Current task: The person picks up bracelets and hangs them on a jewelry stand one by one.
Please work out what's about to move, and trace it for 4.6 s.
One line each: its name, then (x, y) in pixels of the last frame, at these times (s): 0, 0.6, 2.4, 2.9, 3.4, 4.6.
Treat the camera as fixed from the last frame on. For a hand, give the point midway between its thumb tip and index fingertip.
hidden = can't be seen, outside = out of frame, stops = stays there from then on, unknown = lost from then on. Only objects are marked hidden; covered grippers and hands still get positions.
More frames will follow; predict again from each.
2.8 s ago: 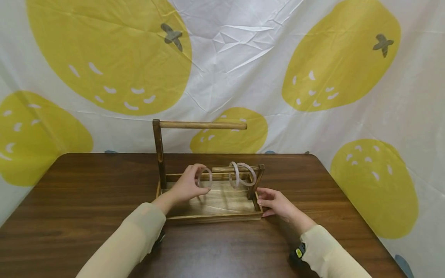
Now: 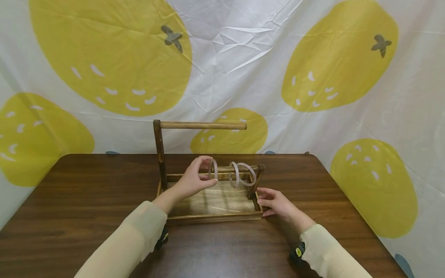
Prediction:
pale translucent bangle bracelet: (213, 171) (219, 170) (228, 174) stops
left hand: (219, 167) (224, 166) (230, 170) (231, 170) (223, 171) (207, 173)

